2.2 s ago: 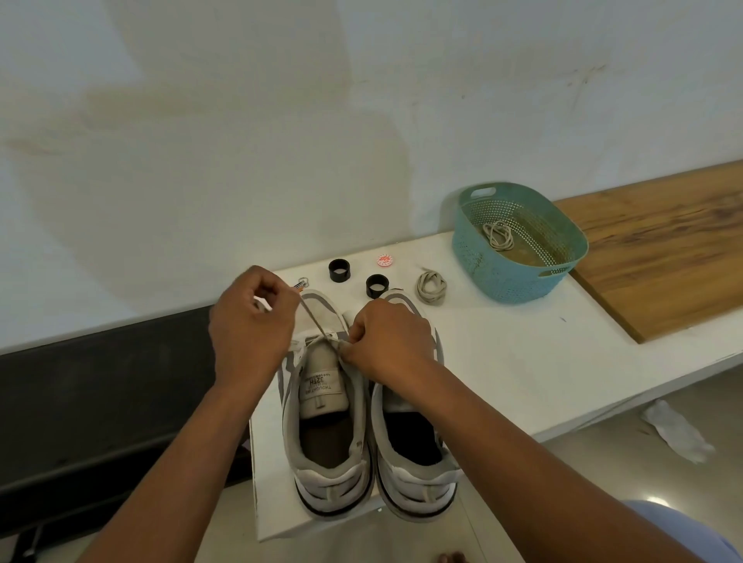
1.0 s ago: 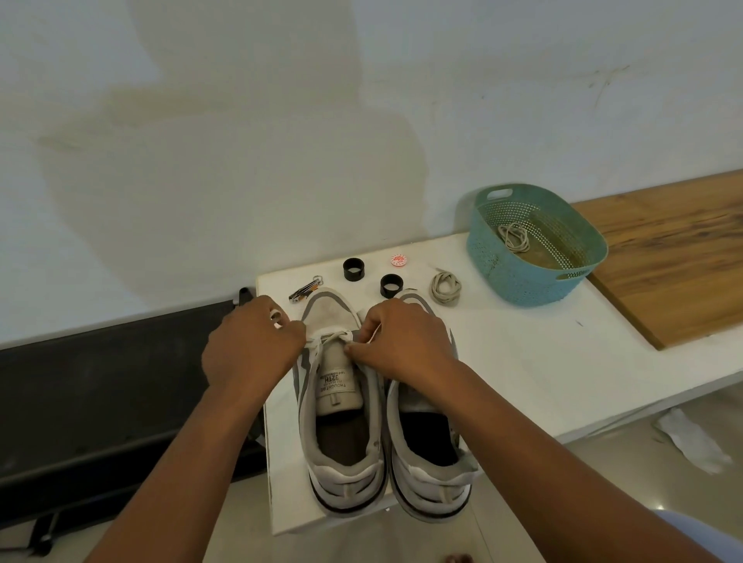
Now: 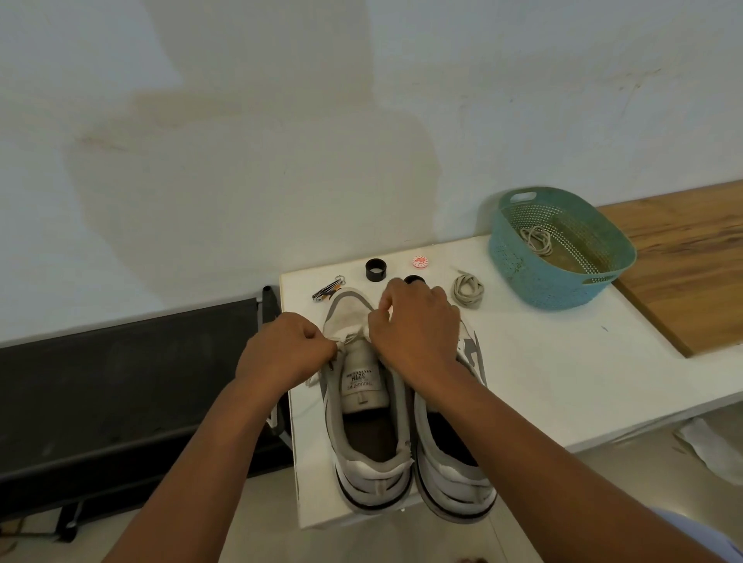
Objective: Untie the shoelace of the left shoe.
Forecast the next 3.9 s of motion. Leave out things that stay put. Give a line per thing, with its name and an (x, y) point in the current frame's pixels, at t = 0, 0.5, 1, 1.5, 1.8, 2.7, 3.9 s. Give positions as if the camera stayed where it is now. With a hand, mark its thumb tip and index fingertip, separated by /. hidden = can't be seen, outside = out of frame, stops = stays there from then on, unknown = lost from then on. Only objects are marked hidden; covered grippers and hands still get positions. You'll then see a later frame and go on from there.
left hand: (328, 348)/(319, 362) (329, 347)/(317, 357) (329, 346)/(316, 357) (329, 348)/(316, 358) (338, 346)/(327, 358) (339, 342)/(328, 362) (335, 341)/(333, 354)
right hand: (379, 311)/(385, 302) (390, 309)/(389, 305) (379, 324)/(379, 316) (365, 333)/(365, 326) (382, 312)/(378, 291) (378, 327)/(376, 319) (357, 345)/(354, 333)

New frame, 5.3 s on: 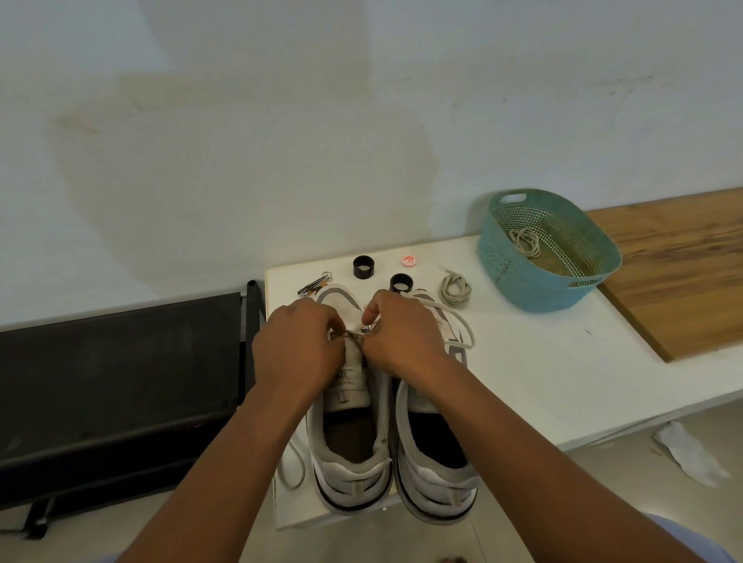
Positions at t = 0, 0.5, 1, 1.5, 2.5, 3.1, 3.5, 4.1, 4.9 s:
flat beige shoelace: (353, 335) (356, 333) (358, 332) (346, 329) (349, 332) (357, 323) (350, 329) (323, 336) (310, 342)
left hand: (342, 329)/(340, 321) (348, 324)/(335, 326) (355, 331)/(340, 330) (309, 312)/(315, 315) (345, 323)/(336, 323) (350, 308)/(338, 312) (333, 310)/(324, 316) (297, 278)/(295, 298) (309, 278)/(308, 280)
right hand: (372, 339)/(365, 320) (369, 336)/(363, 323) (369, 336)/(364, 320) (373, 335)/(371, 311) (358, 326)/(366, 327) (356, 327)/(368, 331) (364, 329)/(371, 330) stops

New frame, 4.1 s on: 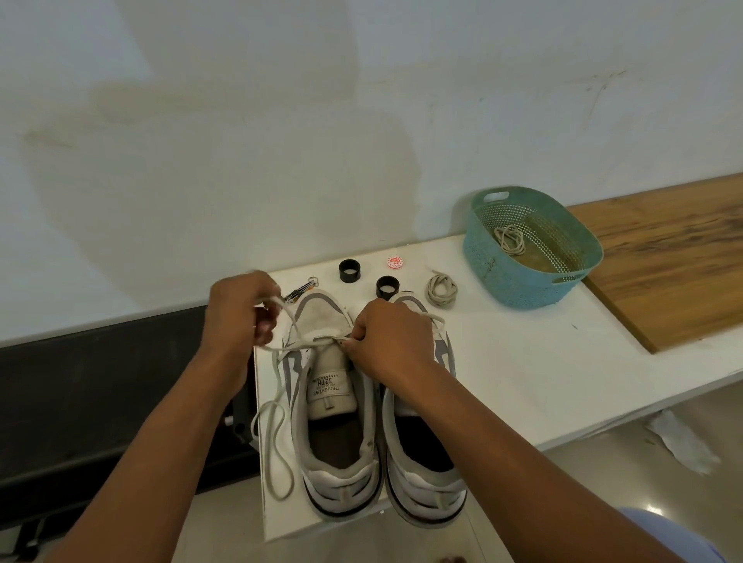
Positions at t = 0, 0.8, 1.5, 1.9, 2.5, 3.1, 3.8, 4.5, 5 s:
flat beige shoelace: (306, 344) (293, 350) (338, 339) (324, 341) (334, 342) (280, 352) (336, 352) (321, 351) (308, 359)
left hand: (276, 287)/(275, 307) (289, 287)/(287, 288) (327, 319)/(327, 328) (318, 314)/(310, 315) (340, 340)/(328, 337) (301, 291)/(296, 302) (328, 343)/(326, 343) (317, 342)/(304, 339) (303, 348)/(309, 339)
right hand: (351, 337)/(358, 337) (350, 338)/(358, 340) (350, 337)/(357, 340) (348, 337)/(355, 338) (345, 334)/(355, 337) (348, 336)/(362, 341) (341, 343)/(346, 331) (347, 343)/(338, 333) (324, 351)/(310, 327)

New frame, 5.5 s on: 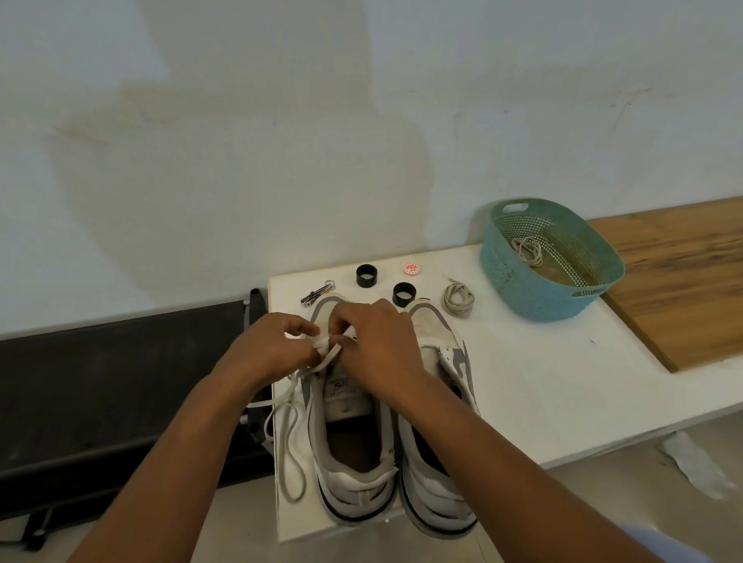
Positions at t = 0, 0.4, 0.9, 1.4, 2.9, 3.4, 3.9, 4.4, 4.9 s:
flat beige shoelace: (325, 359) (324, 356) (308, 378) (312, 381) (336, 369) (319, 383) (325, 383) (345, 363) (325, 381)
left hand: (317, 355)/(324, 332) (320, 356)/(329, 333) (318, 313)/(308, 344) (306, 324)/(304, 351) (328, 360)/(333, 329) stops
right hand: (341, 334)/(333, 334) (339, 309)/(338, 312) (335, 339)/(340, 335) (346, 343)/(341, 340) (367, 316)/(365, 309) (345, 343)/(344, 332) (350, 333)/(346, 312) (385, 296)/(383, 275) (348, 333)/(349, 326)

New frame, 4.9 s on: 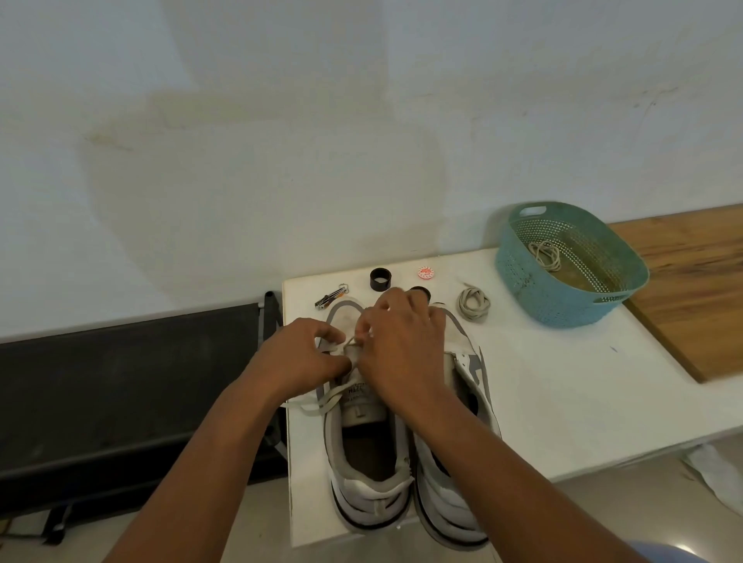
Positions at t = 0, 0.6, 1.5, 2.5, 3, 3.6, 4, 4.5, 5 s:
flat beige shoelace: (340, 387) (343, 384) (360, 369) (374, 350) (385, 339) (370, 338) (413, 306) (379, 339) (395, 324)
left hand: (346, 361)/(345, 333) (347, 361)/(346, 334) (346, 351)/(331, 347) (354, 293)/(372, 297) (366, 300)/(379, 316) (380, 304)/(379, 321) (395, 320)/(409, 332) (383, 293)/(381, 338) (375, 284)/(385, 311)
right hand: (363, 338)/(364, 331) (362, 342)/(366, 333) (401, 341)/(383, 342) (393, 279)/(384, 287) (415, 278)/(416, 294) (381, 335)/(367, 359) (420, 269)/(397, 245) (398, 303)/(375, 308) (380, 292)/(363, 325)

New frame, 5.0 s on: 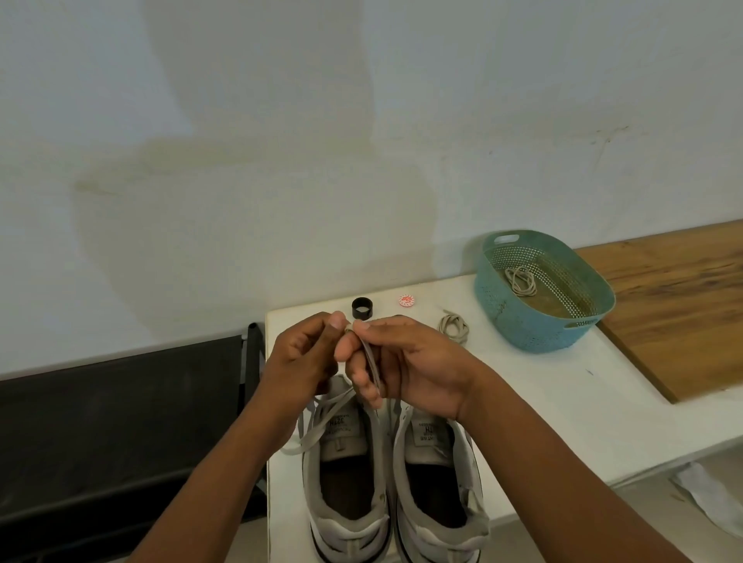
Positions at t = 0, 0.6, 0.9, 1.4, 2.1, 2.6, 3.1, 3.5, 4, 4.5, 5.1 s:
flat beige shoelace: (367, 359) (380, 352) (399, 325) (351, 345) (369, 332) (392, 338) (357, 348) (384, 312) (353, 342) (329, 357) (361, 332)
left hand: (346, 320)/(359, 345) (362, 341)/(376, 340) (375, 358)/(396, 376) (320, 351)/(334, 356) (355, 340)/(363, 319) (358, 353)/(373, 384) (349, 344)/(358, 358) (367, 348)/(381, 357) (337, 322)/(320, 365) (310, 325)/(319, 323) (344, 338)/(362, 341)
right hand: (351, 328)/(335, 361) (381, 292)/(351, 305) (427, 267)/(399, 258) (377, 328)/(368, 351) (373, 303)/(360, 337) (404, 283)/(376, 288) (358, 304)/(350, 347) (401, 274)/(364, 274) (368, 311)/(348, 320) (356, 345)/(347, 378) (370, 300)/(363, 329)

